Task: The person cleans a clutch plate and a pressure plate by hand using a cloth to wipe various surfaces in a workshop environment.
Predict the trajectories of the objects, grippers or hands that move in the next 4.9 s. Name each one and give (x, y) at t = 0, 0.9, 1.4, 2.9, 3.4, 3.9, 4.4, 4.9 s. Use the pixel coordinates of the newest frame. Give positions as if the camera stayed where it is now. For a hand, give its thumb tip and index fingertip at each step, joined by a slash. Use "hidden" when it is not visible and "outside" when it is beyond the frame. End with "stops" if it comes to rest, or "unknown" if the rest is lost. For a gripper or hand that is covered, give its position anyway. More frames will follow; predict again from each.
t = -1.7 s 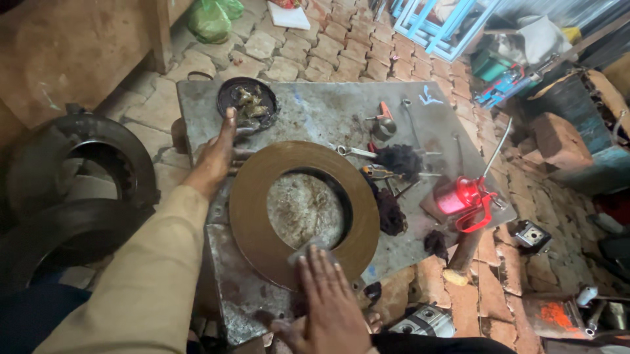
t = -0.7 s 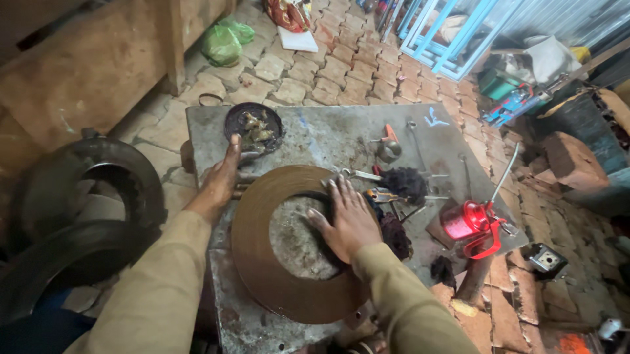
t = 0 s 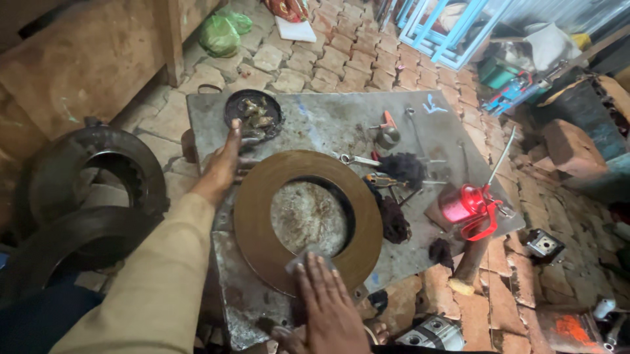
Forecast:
small grey abrasive cloth: (307, 263) (298, 161) (356, 227) (362, 235) (266, 248) (302, 161) (367, 232) (268, 255)
right hand: (278, 328)/(306, 262) (277, 185)/(298, 152) (335, 268)/(360, 225) (337, 281)/(366, 232) (248, 336)/(263, 256) (281, 197)/(303, 157) (342, 275)/(371, 230) (241, 341)/(264, 261)

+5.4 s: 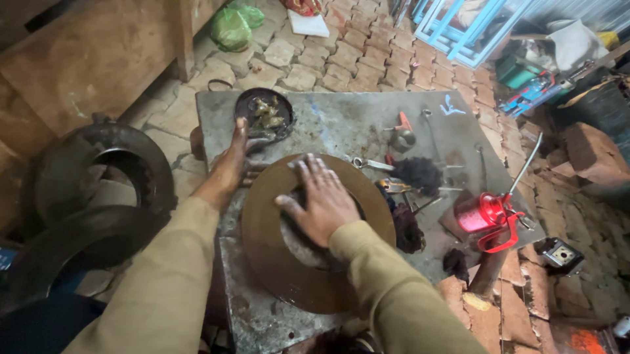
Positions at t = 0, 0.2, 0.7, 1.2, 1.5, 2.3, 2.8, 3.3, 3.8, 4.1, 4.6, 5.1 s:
small grey abrasive cloth: (302, 164) (346, 176) (352, 284) (262, 212) (329, 168) (308, 272) (275, 173) (367, 207) (320, 285) (260, 240) (333, 175) (368, 251)
right hand: (280, 199)/(304, 159) (324, 207)/(348, 173) (319, 344)/(354, 282) (243, 273)/(263, 210) (306, 202)/(329, 164) (275, 343)/(310, 269) (253, 217)/(275, 168) (343, 242)/(367, 205) (289, 352)/(319, 283) (239, 312)/(264, 242) (310, 204)/(333, 170) (338, 295)/(372, 250)

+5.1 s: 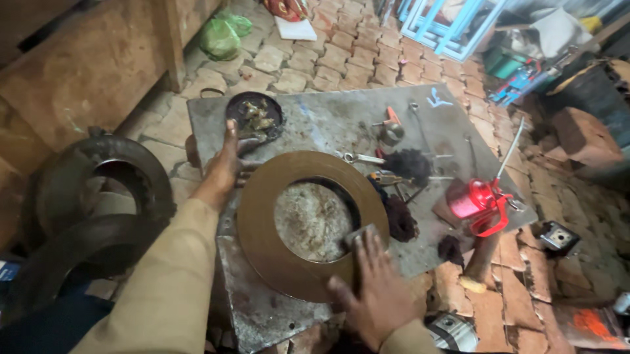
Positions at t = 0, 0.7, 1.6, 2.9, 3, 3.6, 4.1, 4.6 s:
small grey abrasive cloth: (361, 238) (273, 179) (358, 233) (333, 159) (341, 161) (347, 174) (256, 189) (287, 174)
right hand: (334, 282)/(365, 238) (248, 226)/(271, 178) (327, 271)/(361, 231) (305, 180)/(332, 153) (315, 185)/(342, 159) (318, 195)/(347, 168) (245, 247)/(256, 190) (276, 228)/(283, 176)

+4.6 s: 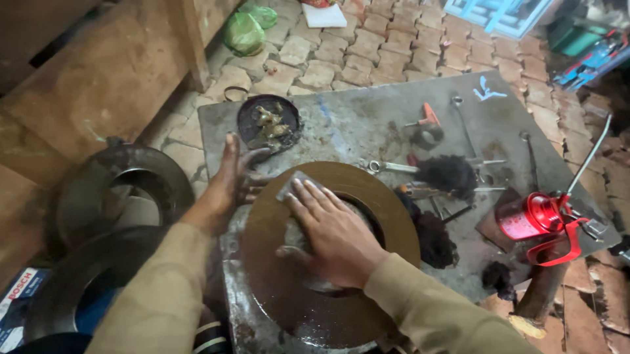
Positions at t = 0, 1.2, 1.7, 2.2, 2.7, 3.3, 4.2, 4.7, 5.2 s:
small grey abrasive cloth: (296, 188) (279, 190) (260, 280) (241, 235) (222, 267) (274, 246) (249, 262) (236, 258) (275, 257)
left hand: (230, 137)/(269, 151) (201, 108)/(200, 100) (253, 188)/(235, 132) (235, 249)/(232, 228) (247, 234)/(244, 223) (248, 221)/(242, 203) (237, 232)/(235, 214) (231, 232)/(278, 235) (223, 267)/(230, 228)
right hand: (282, 250)/(293, 189) (272, 256)/(281, 195) (289, 332)/(255, 289) (266, 304)/(263, 233) (254, 338)/(249, 259) (327, 271)/(308, 242) (265, 281)/(276, 220) (295, 224)/(289, 205) (301, 227)/(315, 191)

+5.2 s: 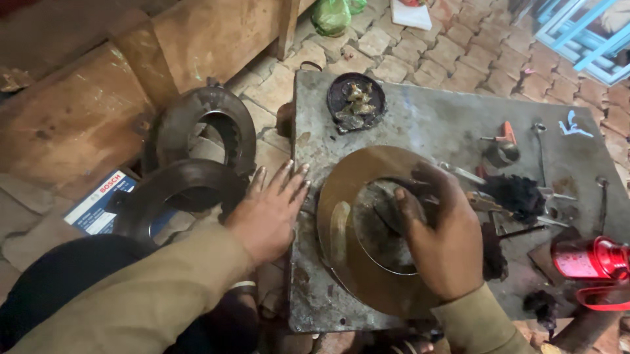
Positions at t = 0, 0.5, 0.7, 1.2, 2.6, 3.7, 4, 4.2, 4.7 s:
small grey abrasive cloth: (404, 206) (386, 205) (374, 203) (401, 215) stops
left hand: (294, 218)/(306, 185) (296, 242)/(307, 200) (304, 229)/(311, 186) (313, 251)/(311, 199) (296, 237)/(299, 198) (305, 220)/(312, 181) (302, 225)/(306, 184) (305, 230)/(310, 187) (305, 252)/(300, 196)
right hand: (401, 195)/(419, 167) (380, 215)/(390, 179) (367, 217)/(374, 182) (342, 231)/(343, 190) (323, 183)/(346, 147) (424, 222)/(451, 163) (424, 223)/(454, 166) (427, 222)/(456, 167) (437, 227)/(464, 167)

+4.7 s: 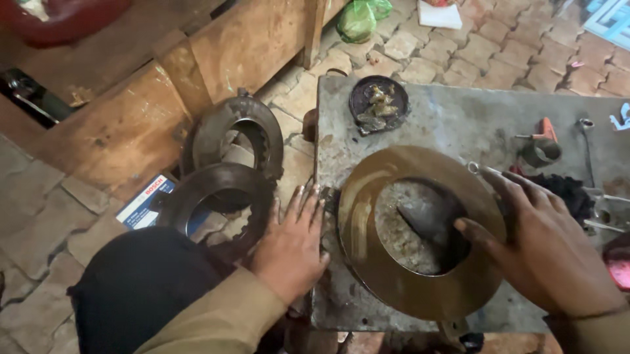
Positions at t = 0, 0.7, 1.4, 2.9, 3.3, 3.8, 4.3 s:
left hand: (328, 252)/(323, 198) (325, 242)/(324, 196) (325, 254)/(323, 198) (332, 239)/(325, 187) (333, 241)/(328, 190) (328, 245)/(328, 191) (326, 241)/(322, 195)
right hand: (463, 227)/(492, 164) (456, 229)/(482, 172) (459, 236)/(481, 175) (472, 238)/(488, 179) (469, 240)/(486, 181) (470, 242)/(480, 184) (498, 246)/(493, 184)

